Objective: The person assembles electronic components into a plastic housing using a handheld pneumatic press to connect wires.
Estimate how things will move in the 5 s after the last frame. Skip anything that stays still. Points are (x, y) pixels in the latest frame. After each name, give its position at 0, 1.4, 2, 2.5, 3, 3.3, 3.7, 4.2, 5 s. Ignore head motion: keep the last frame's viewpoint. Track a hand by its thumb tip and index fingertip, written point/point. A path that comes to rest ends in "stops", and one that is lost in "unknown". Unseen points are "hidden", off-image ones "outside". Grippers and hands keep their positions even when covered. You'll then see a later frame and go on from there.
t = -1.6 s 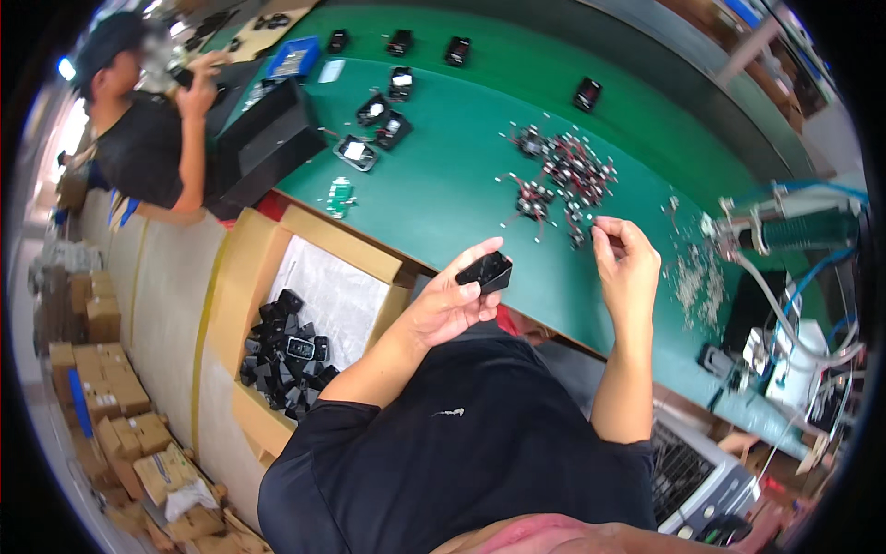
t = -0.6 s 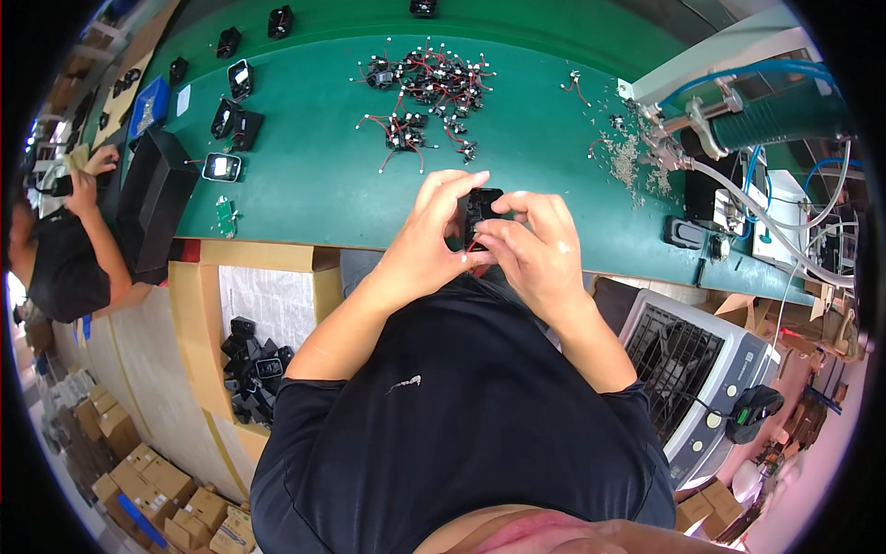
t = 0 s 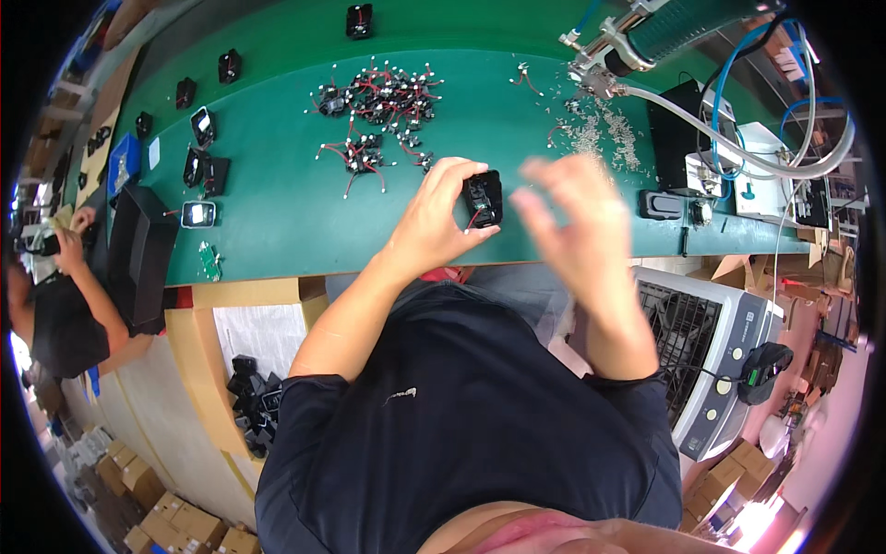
black plastic housing: (482, 199) (484, 188) (484, 189) (485, 194) (485, 193) (484, 196) (373, 23) (350, 26) (329, 22)
green pneumatic press tool: (667, 30) (648, 123) (633, 107) (632, 97) (625, 98) (639, 71) (694, 76) (691, 24) (691, 24)
small component with red wires: hidden hidden hidden hidden hidden hidden hidden (424, 172) (465, 177)
left hand: (488, 229)/(486, 167) (495, 224)/(487, 196) (494, 223)/(487, 190) (493, 226)/(486, 148) (494, 225)/(487, 149) (492, 228)/(486, 155) (379, 48)/outside (348, 54)/(347, 11) (305, 388)/(269, 381)
right hand: (531, 198)/(541, 174) (737, 198)/(592, 68) (731, 184)/(585, 66) (727, 173)/(570, 51) (692, 165)/(548, 61) (747, 139)/(590, 23) (752, 88)/(708, 27) (413, 182)/(426, 161) (457, 161)/(445, 160)

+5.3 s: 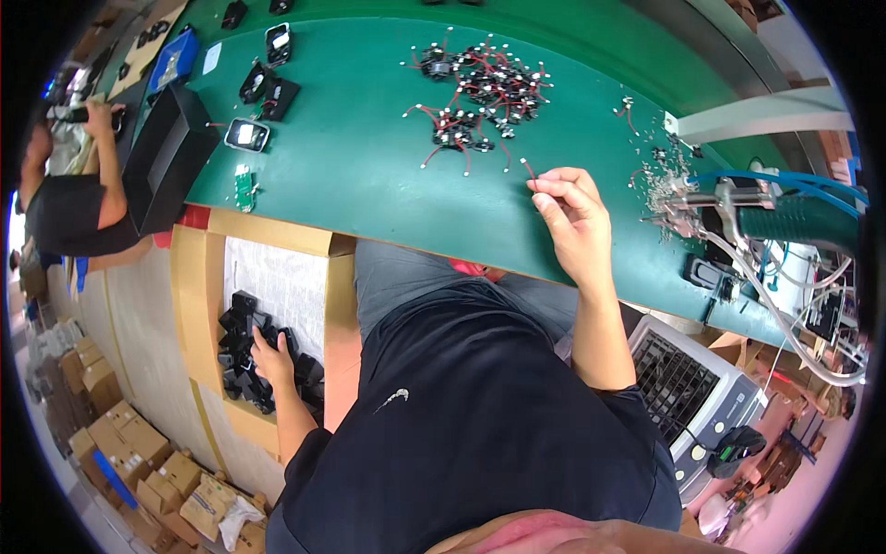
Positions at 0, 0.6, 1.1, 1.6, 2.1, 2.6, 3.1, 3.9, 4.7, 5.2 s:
black plastic housing: (270, 339) (387, 265) (549, 215) (547, 217) (552, 227) (566, 209) (552, 191) (550, 205) (551, 204) (554, 211)
green pneumatic press tool: (789, 219) (789, 219) (789, 219) (789, 219) (789, 219) (789, 219) (789, 219) (747, 207) (733, 199) (731, 178)
small component with red wires: (536, 184) (559, 208) (575, 216) (567, 208) (568, 219) (562, 211) (556, 204) hidden hidden hidden
left hand: (281, 337)/(252, 327) (371, 293)/(386, 229) (555, 254)/(553, 172) (545, 254)/(539, 168) (536, 258)/(562, 187) (555, 222)/(591, 176) (554, 222)/(562, 168) (551, 241)/(551, 215) (550, 238)/(551, 213) (546, 241)/(568, 178)
right hand: (538, 195)/(536, 181) (557, 221)/(560, 206) (577, 230)/(586, 220) (565, 219)/(575, 213) (558, 218)/(576, 197) (562, 202)/(568, 191) (703, 274)/(759, 269) (790, 312)/(717, 139) (761, 288)/(685, 144) (782, 287)/(701, 120)

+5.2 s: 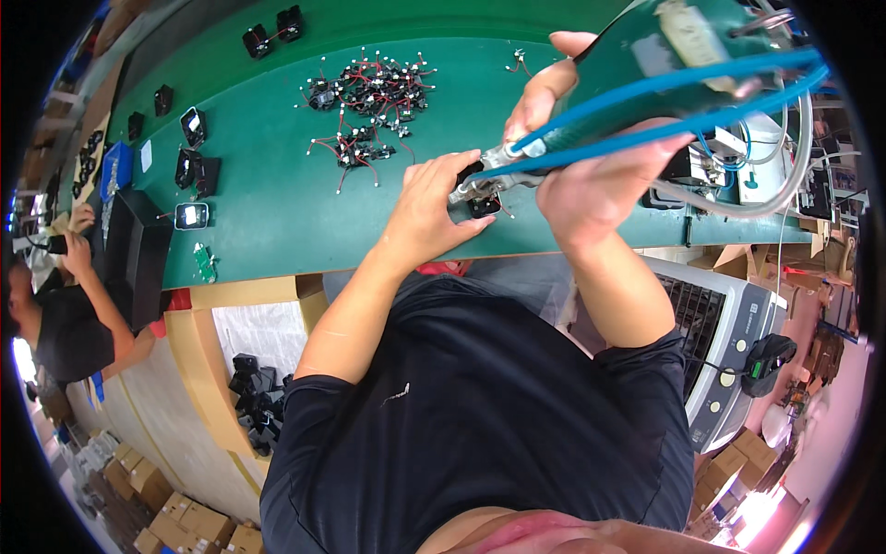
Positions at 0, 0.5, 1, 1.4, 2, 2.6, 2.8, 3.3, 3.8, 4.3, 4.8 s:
green pneumatic press tool: (630, 80) (626, 90) (626, 90) (627, 91) (676, 88) (689, 91) (694, 89) (693, 87) (634, 84) (624, 88) (620, 93)
left hand: (483, 221)/(476, 153) (484, 218)/(478, 151) (484, 218)/(478, 151) (483, 218)/(480, 152) (486, 214)/(478, 189) (481, 210)/(473, 199) (476, 203)/(475, 195) (484, 214)/(482, 178) (494, 212)/(479, 149) (496, 216)/(483, 151) (495, 218)/(486, 153)
right hand: (717, 169)/(555, 35) (678, 166)/(541, 50) (673, 167)/(541, 49) (669, 166)/(543, 53) (763, 195)/(601, 24) (768, 205)/(616, 25) (776, 206)/(621, 16) (775, 196)/(612, 17) (685, 167)/(553, 40) (670, 164)/(546, 46) (651, 175)/(536, 67)

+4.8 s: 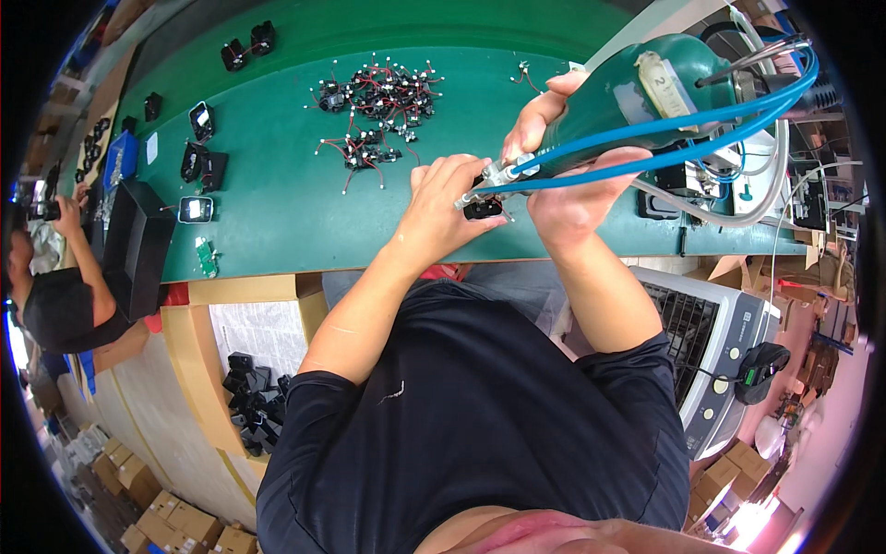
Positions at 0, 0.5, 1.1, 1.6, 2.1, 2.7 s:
black plastic housing: (482, 197) (481, 193) (370, 8) (336, 33) stops
black plastic housing: hidden hidden hidden hidden (294, 392) (280, 377)
green pneumatic press tool: (620, 105) (620, 76) (716, 94) stops
small component with red wires: hidden hidden hidden (436, 136) (432, 142) (444, 165)
left hand: (495, 224)/(489, 161) (491, 221)/(484, 157) (371, 32)/outside (211, 292)/(201, 272) (307, 391)/(286, 396) (289, 377)/(267, 374)
right hand: (647, 180)/(543, 79) (683, 146)/(577, 44) (585, 173)/(643, 148) (443, 141)/(425, 125) (433, 150)/(442, 135) (453, 179)/(452, 165)

